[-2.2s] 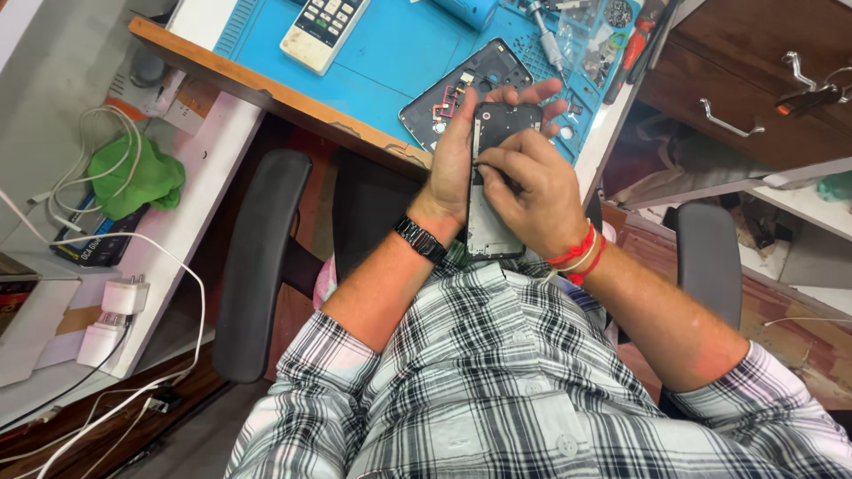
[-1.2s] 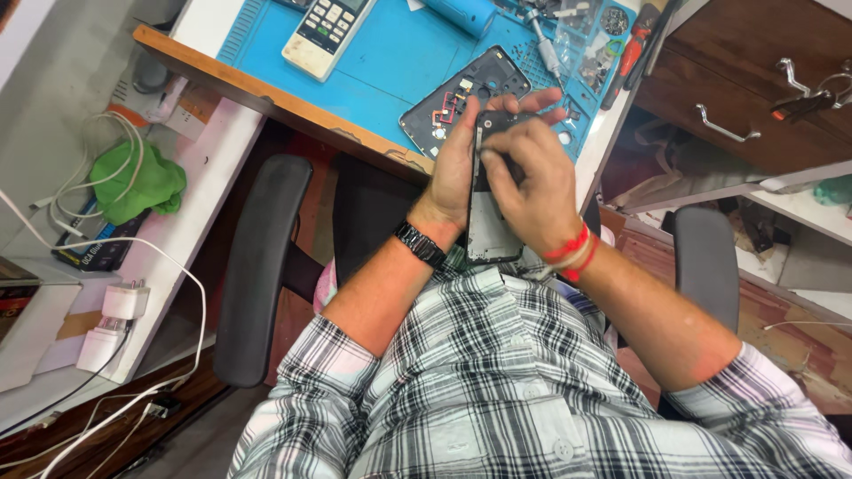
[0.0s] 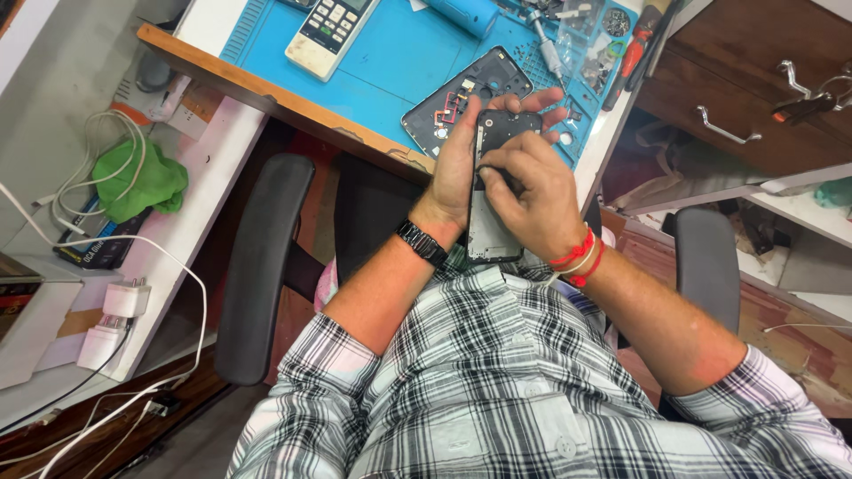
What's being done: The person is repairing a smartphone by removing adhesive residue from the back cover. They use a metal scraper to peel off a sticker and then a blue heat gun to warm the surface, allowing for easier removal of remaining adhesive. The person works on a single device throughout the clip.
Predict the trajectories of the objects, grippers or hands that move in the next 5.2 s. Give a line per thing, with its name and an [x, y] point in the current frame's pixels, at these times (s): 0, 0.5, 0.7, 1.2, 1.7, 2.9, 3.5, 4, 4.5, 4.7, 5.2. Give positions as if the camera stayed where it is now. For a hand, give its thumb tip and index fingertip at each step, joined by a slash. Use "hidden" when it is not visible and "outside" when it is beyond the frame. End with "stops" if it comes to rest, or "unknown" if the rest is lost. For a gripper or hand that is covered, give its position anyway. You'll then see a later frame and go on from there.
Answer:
small metal scraper blade: [479, 166] [486, 146] [485, 148] [484, 154] [485, 150] [487, 152] [486, 152] hidden hidden hidden [486, 149]
right hand: [489, 176]/[487, 161] [494, 151]/[496, 141] [496, 153]/[497, 142] [493, 161]/[494, 150] [494, 157]/[496, 147] [496, 160]/[497, 147] [495, 159]/[498, 147] [496, 150]/[498, 139] [499, 143]/[502, 133] [496, 154]/[498, 141] [496, 156]/[498, 143]

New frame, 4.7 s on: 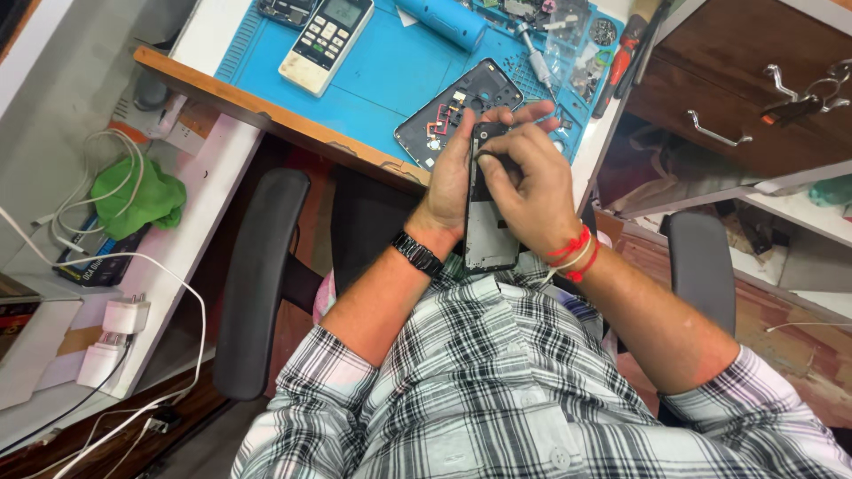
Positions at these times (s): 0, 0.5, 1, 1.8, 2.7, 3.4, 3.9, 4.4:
small metal scraper blade: hidden [478, 159] [474, 180] hidden [474, 182] hidden hidden hidden
right hand: [488, 164]/[490, 151] [488, 166]/[489, 153] [483, 188]/[482, 175] [480, 187]/[481, 177] [482, 189]/[484, 176] [482, 175]/[484, 165] [489, 162]/[489, 149] [480, 175]/[480, 160]

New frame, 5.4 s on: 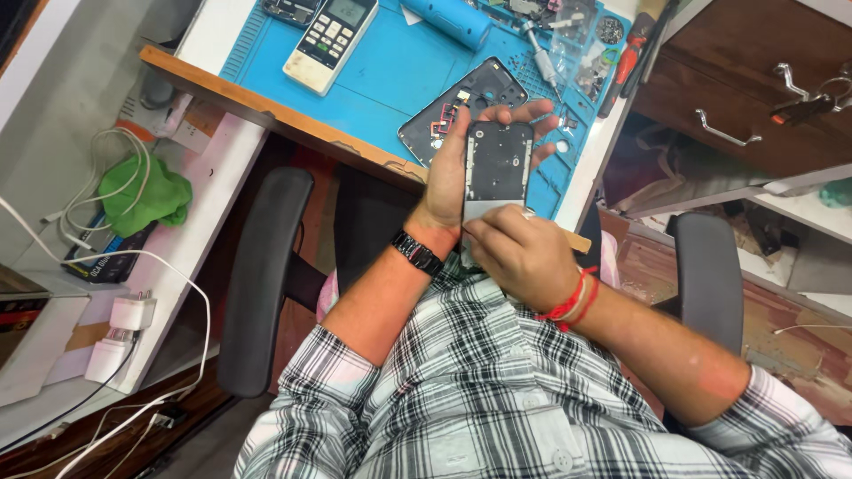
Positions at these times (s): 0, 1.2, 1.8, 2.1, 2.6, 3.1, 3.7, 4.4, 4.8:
small metal scraper blade: [466, 233] [475, 221] hidden hidden hidden hidden hidden [567, 243] hidden
left hand: [463, 100]/[506, 125] [463, 96]/[497, 117] [469, 94]/[500, 118] [473, 94]/[503, 116] [475, 94]/[505, 118] [480, 94]/[511, 116] [477, 94]/[508, 118] [467, 94]/[501, 120] [469, 96]/[502, 120]
right hand: [476, 229]/[474, 215] [488, 246]/[481, 236] [486, 247]/[482, 239] [484, 246]/[494, 246] [482, 253]/[492, 251] [482, 255]/[490, 253] [488, 260]/[490, 256] [574, 252]/[563, 232] [598, 235]/[595, 233]

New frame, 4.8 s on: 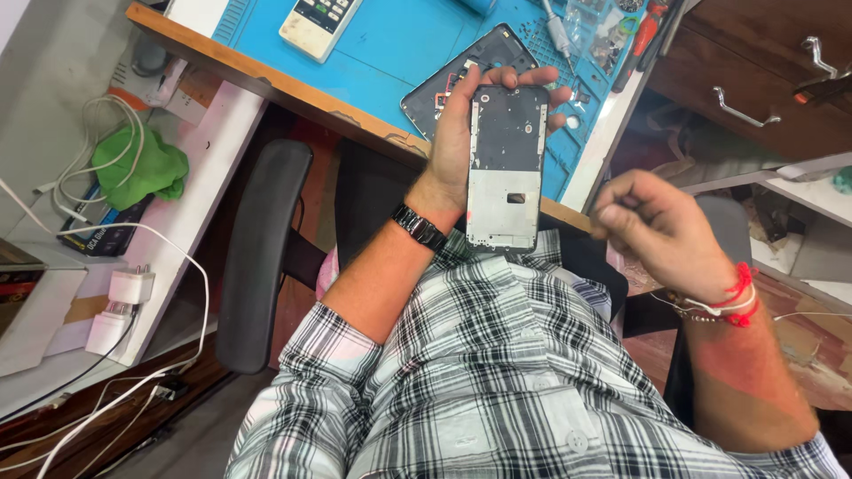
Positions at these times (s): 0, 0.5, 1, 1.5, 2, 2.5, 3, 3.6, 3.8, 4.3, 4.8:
black and silver phone frame: [506, 168] [508, 169] [512, 170] [507, 168] [511, 165] [514, 163] [514, 164] [514, 160] [520, 164] [528, 170] [531, 168]
brush with orange and black handle: [644, 36] [644, 36] [644, 36] [644, 36] [644, 36] [644, 36] [652, 22] [769, 135] [655, 225] [653, 212] [608, 209]
left hand: [474, 64]/[509, 90] [475, 64]/[510, 96] [478, 62]/[514, 93] [470, 64]/[508, 91] [472, 67]/[508, 82] [477, 63]/[510, 78] [477, 62]/[513, 80] [479, 66]/[530, 75] [487, 66]/[544, 81] [508, 82]/[583, 84] [513, 83]/[583, 73]
right hand: [605, 214]/[602, 212] [678, 156]/[675, 176] [685, 147]/[678, 160] [665, 69]/[684, 64] outside [687, 18]/[679, 20] [624, 76]/[626, 65] outside [644, 236]/[637, 216] [606, 185]/[612, 156] [561, 190]/[549, 189]

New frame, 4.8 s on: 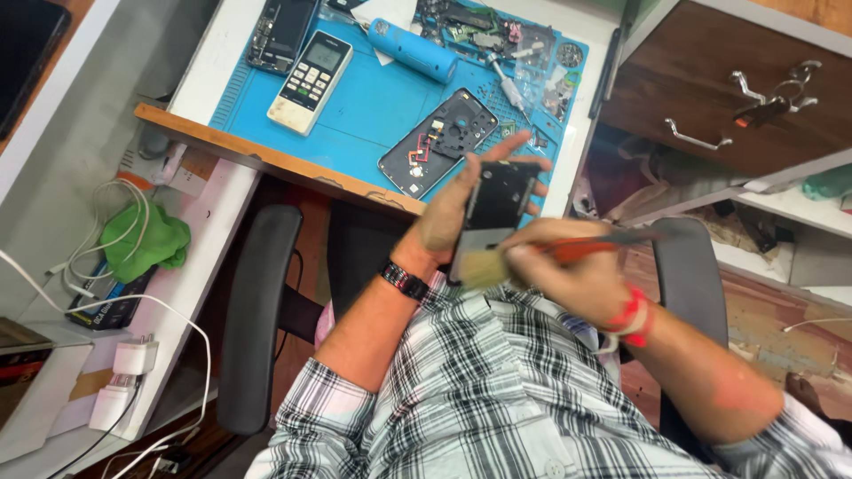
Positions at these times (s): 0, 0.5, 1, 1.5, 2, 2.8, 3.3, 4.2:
black and silver phone frame: [494, 217] [492, 219] [491, 214] [490, 217] [489, 209] [494, 222] [499, 218] [494, 195]
brush with orange and black handle: [566, 250] [604, 214] [529, 246] [502, 285] [498, 285] [523, 236] [500, 278] [604, 274]
left hand: [466, 147]/[532, 130] [467, 146]/[530, 140] [436, 136]/[495, 171] [431, 134]/[491, 166] [439, 131]/[488, 156] [431, 134]/[489, 149] [441, 134]/[486, 155] [438, 96]/[488, 125]
right hand: [520, 237]/[510, 237] [535, 202]/[530, 190] [479, 237]/[478, 224] [456, 292]/[457, 276] [461, 291]/[448, 261] [484, 235]/[493, 192] [466, 288]/[469, 285] [549, 297]/[531, 298]

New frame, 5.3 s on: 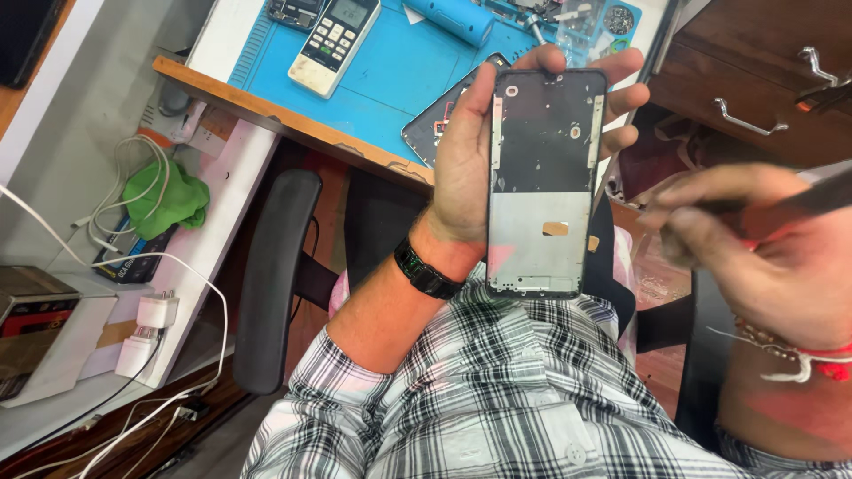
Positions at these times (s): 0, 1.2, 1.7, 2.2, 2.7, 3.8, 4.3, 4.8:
black and silver phone frame: [542, 186] [423, 186] [407, 187] [443, 153] [433, 121] [418, 110] [416, 109] [431, 115]
brush with orange and black handle: [759, 220] [639, 21] stops
blue electric tool with metal tip: [451, 15] [451, 15] outside [602, 168] [547, 305] [545, 324] stops
left hand: [484, 59]/[549, 94] [350, 108]/[396, 97] [331, 111]/[376, 96] [355, 74]/[415, 74] [316, 50]/[390, 55] [275, 57]/[367, 46] [265, 63]/[366, 49] [298, 73]/[395, 57]
right hand: [686, 214]/[682, 197] [570, 57]/[581, 37] outside [621, 145]/[589, 82] [536, 295]/[497, 224] [539, 310]/[497, 232] stops

